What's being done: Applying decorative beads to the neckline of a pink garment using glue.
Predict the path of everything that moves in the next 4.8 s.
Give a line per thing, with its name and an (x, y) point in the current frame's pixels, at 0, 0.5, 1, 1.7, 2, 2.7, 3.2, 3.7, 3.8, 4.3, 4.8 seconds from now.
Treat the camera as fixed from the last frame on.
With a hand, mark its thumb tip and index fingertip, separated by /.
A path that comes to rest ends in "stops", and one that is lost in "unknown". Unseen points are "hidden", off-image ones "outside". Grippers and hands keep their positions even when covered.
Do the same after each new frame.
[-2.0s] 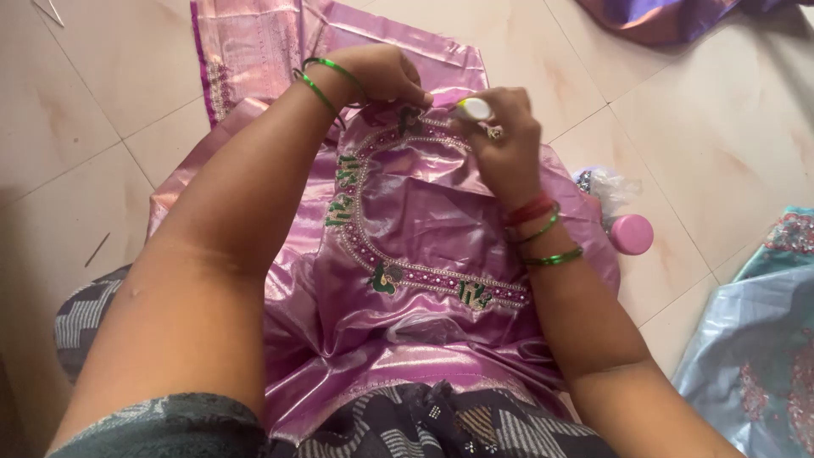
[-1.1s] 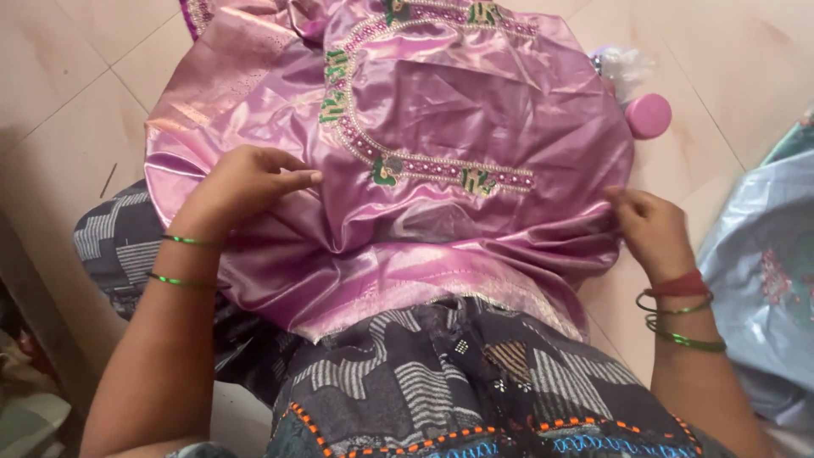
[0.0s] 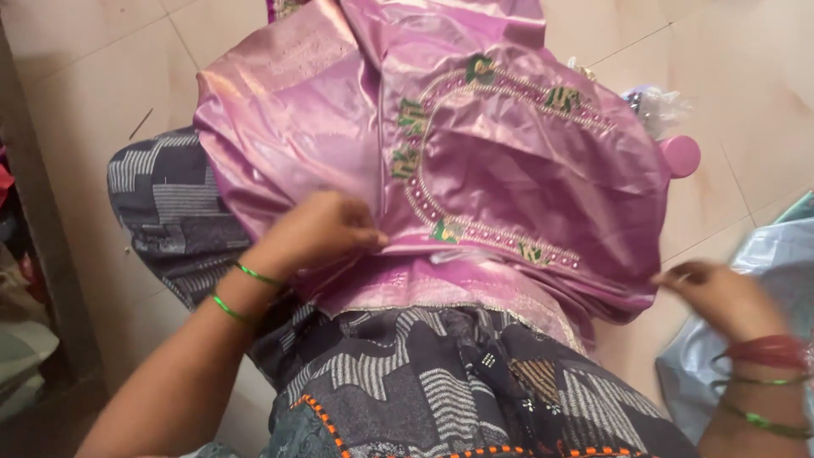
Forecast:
left hand: (381, 242)/(366, 240) (413, 93)/(426, 118) (374, 51)/(414, 31) (414, 133)/(467, 125) (427, 189)/(463, 183) (423, 194)/(458, 193) (410, 200)/(446, 197) stops
right hand: (657, 281)/(678, 278) (612, 110)/(615, 97) (485, 112)/(483, 101) (451, 191)/(443, 177) (466, 194)/(464, 182) (459, 197)/(456, 185) (432, 123)/(434, 113) (437, 126)/(428, 117) (442, 123)/(437, 112) (444, 131)/(434, 121) (445, 132)/(432, 124)

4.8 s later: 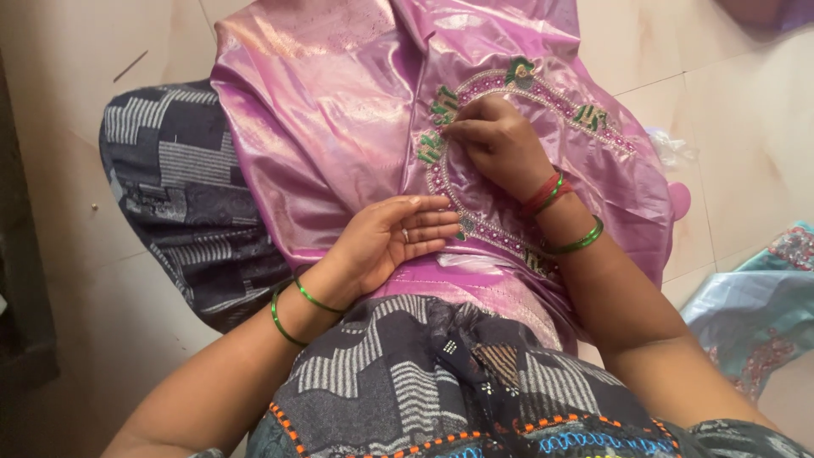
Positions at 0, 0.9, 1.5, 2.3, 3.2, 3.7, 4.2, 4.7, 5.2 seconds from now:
left hand: (413, 199)/(446, 204) (424, 112)/(480, 117) (454, 167)/(477, 166) (451, 170)/(477, 168) (439, 172)/(466, 175) (438, 174)/(463, 175) (439, 166)/(465, 167) (430, 169)/(457, 168) (459, 175)/(473, 178)
right hand: (457, 141)/(447, 132) (454, 185)/(453, 170) (480, 175)/(475, 157) (501, 137)/(500, 134) (516, 78)/(517, 71) (505, 80)/(516, 81) (532, 79)/(538, 82) (495, 88)/(503, 90) (484, 181)/(491, 174)

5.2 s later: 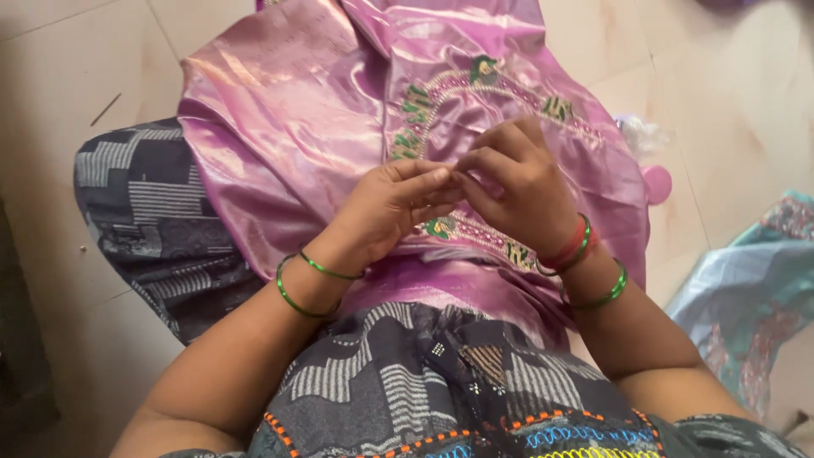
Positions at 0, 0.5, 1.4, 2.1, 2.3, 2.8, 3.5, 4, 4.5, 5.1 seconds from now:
pink embroidered satin garment: (407, 140) (407, 140) (407, 140) (412, 160) (413, 161) (412, 158) (416, 159) (414, 158) (419, 154) (421, 152)
left hand: (439, 172)/(453, 173) (452, 192)/(455, 195) (462, 98)/(466, 114) (442, 33)/(419, 71) (448, 63)/(435, 77) (454, 38)/(442, 50) (461, 71)/(451, 71) (460, 62)/(450, 68) (460, 60)/(461, 70) (459, 61)/(463, 72)
right hand: (463, 174)/(468, 167) (472, 201)/(473, 191) (517, 141)/(520, 131) (469, 151)/(475, 145) (471, 150)/(481, 139) (468, 158)/(470, 157) (478, 165)/(475, 150) (474, 165)/(479, 160) (481, 78)/(487, 72) (477, 76)/(479, 69)

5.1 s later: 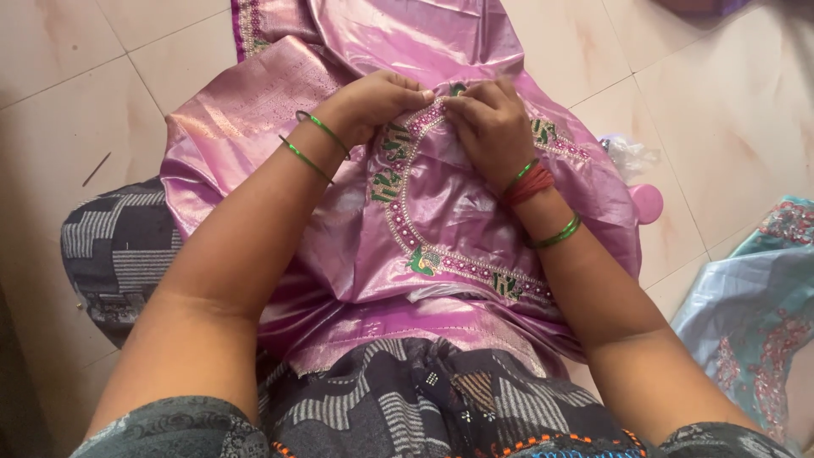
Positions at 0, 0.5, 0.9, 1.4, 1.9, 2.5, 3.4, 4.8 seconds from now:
left hand: (432, 98)/(436, 108) (430, 99)/(432, 111) (430, 98)/(434, 111) (395, 43)/(416, 54) (414, 33)/(444, 56) (428, 48)/(456, 76) (393, 62)/(414, 81) (390, 96)/(390, 113)
right hand: (447, 111)/(449, 105) (446, 113)/(450, 106) (444, 114)/(447, 108) (475, 93)/(472, 83) (444, 102)/(439, 91) (460, 83)/(470, 75) (450, 99)/(455, 94) (446, 125)/(441, 112)

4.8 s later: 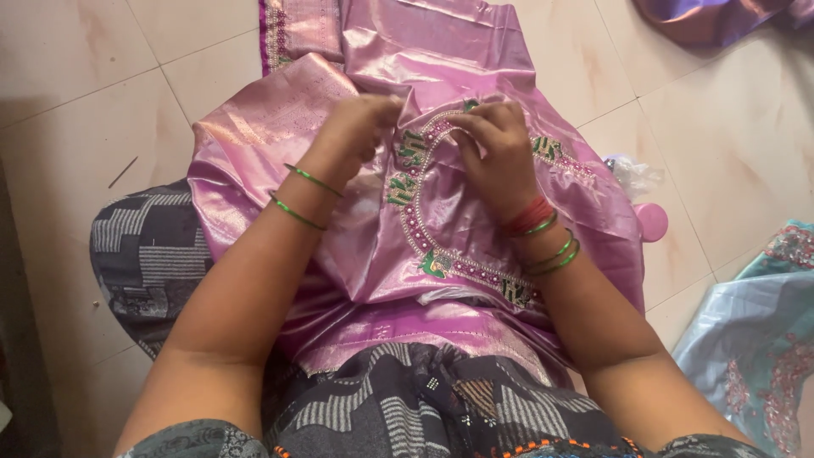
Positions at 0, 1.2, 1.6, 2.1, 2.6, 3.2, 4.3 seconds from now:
left hand: (401, 105)/(401, 121) (414, 19)/(452, 27) (416, 30)/(454, 39) (425, 36)/(455, 23) (387, 61)/(412, 65) (395, 171)/(403, 150) (410, 100)/(417, 92)
right hand: (454, 133)/(450, 121) (432, 129)/(435, 125) (434, 140)/(432, 123) (437, 146)/(434, 130) (447, 135)/(439, 125) (434, 179)/(416, 164) (493, 130)/(490, 124)

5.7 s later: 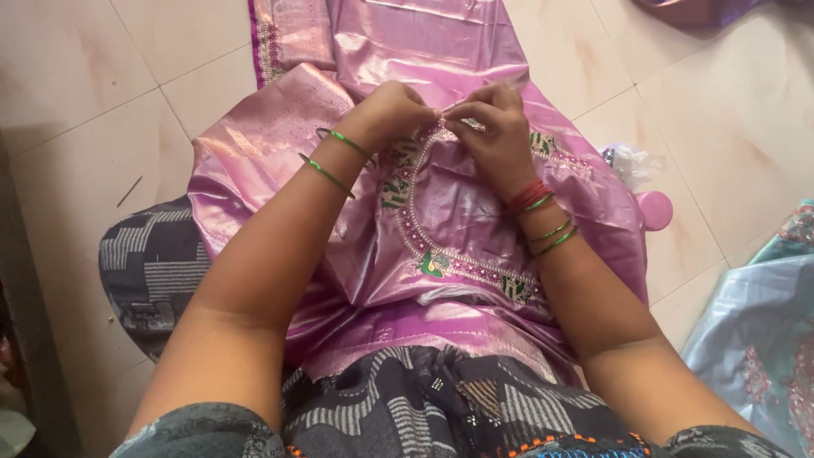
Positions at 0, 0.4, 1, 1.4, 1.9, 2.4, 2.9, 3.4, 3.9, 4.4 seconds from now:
pink embroidered satin garment: (410, 193) (414, 191) (415, 189) (415, 189) (415, 190) (412, 194) (393, 186) (413, 190) (401, 179) (400, 174)
left hand: (436, 117)/(424, 120) (444, 104)/(446, 108) (441, 105)/(447, 94) (443, 104)/(447, 94) (444, 105)/(447, 94) (440, 108)/(443, 96) (371, 91)/(371, 84) (339, 113)/(334, 105) (360, 149)/(354, 148) (343, 143)/(338, 142)
right hand: (448, 125)/(451, 114) (449, 124)/(452, 111) (452, 122)/(453, 108) (458, 120)/(459, 109) (461, 117)/(461, 107) (519, 96)/(516, 91) (697, 281)/(694, 278) (576, 337)/(578, 328) (619, 300)/(620, 294) (640, 254)/(639, 252)

